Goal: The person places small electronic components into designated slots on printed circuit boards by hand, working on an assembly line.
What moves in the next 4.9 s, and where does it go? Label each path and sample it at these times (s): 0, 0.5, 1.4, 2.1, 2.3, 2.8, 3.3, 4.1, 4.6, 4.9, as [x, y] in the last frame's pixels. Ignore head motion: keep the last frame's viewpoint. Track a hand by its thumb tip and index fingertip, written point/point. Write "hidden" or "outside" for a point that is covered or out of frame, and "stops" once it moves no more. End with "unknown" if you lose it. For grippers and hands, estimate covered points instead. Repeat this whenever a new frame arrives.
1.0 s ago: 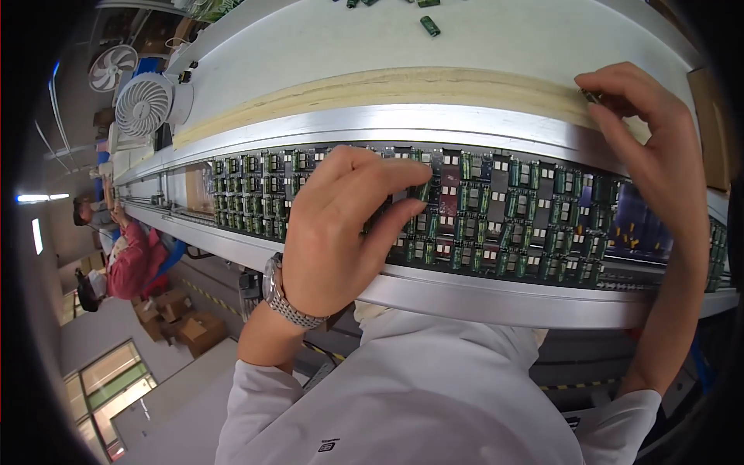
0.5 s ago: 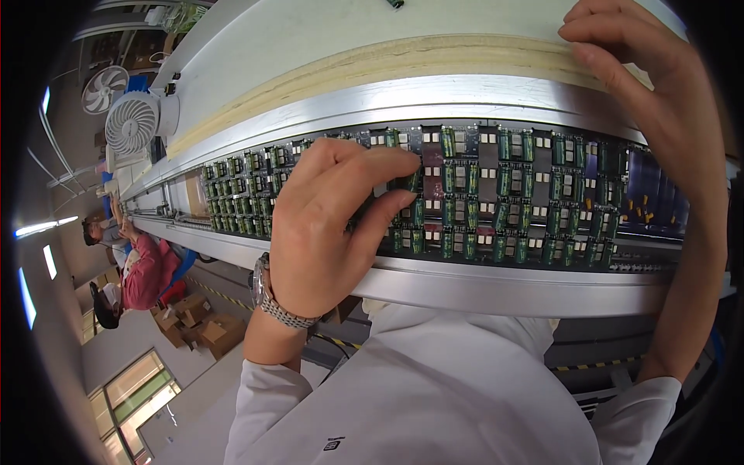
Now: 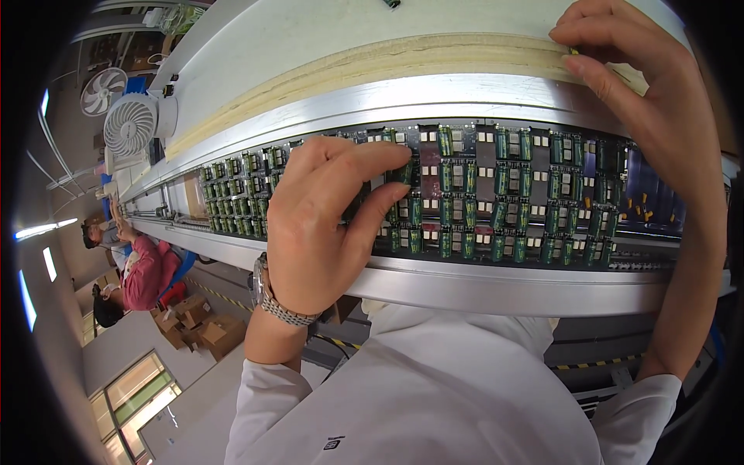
green cylindrical capacitor: [407, 172] [416, 170] hidden hidden hidden hidden hidden [422, 173] stops
green cylindrical capacitor: [573, 51] [531, 72] hidden [529, 103] [547, 104] [516, 133] [511, 138] hidden hidden hidden
green cylindrical capacitor: [392, 2] [392, 2] [392, 2] [392, 2] hidden hidden hidden hidden [368, 167] [373, 171]
green cylindrical capacitor: hidden hidden hidden hidden hidden hidden hidden outside outside [524, 18]
left hand: [388, 193]/[402, 162] [403, 192]/[414, 167] [454, 161]/[455, 153] [407, 171]/[418, 156] [396, 10]/outside [362, 44]/[367, 50] [358, 57]/[372, 59] [369, 157]/[379, 132] [355, 187]/[361, 160] [359, 187]/[366, 164]
right hand: [574, 63]/[564, 43] [549, 113]/[534, 89] [552, 119]/[516, 97] [554, 135]/[523, 109] [559, 139]/[538, 111] [532, 158]/[516, 135] [528, 163]/[514, 145] outside [510, 2]/outside [523, 28]/[511, 15]

